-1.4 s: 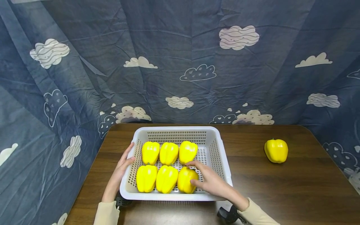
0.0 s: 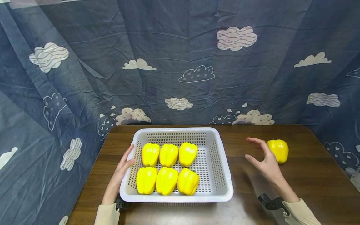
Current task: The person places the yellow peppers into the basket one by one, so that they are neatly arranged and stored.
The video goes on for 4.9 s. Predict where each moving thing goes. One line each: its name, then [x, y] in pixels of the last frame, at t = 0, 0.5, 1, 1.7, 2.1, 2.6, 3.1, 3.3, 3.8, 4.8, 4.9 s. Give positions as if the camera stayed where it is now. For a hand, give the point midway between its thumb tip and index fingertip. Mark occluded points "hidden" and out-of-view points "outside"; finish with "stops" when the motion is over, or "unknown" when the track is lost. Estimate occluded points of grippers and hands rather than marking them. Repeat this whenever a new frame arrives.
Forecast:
yellow bell pepper: [277, 151] [277, 151] [277, 151] [277, 151] [276, 150] [276, 150] [276, 150] [275, 149] [266, 144] [239, 145] [236, 147]
right hand: [250, 147] [265, 144] [275, 144] [282, 146] [281, 146] [280, 147] [280, 147] [280, 146] [272, 141] [246, 144] [244, 145]

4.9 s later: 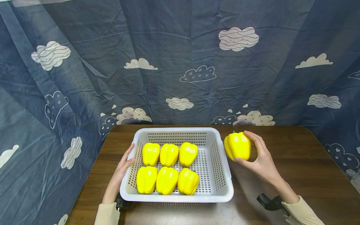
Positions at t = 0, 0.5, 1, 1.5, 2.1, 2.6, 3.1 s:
yellow bell pepper: [237, 147] [225, 149] [214, 154] [207, 159] [204, 163] [204, 166] [204, 170]
right hand: [244, 145] [232, 148] [220, 152] [211, 157] [207, 161] stops

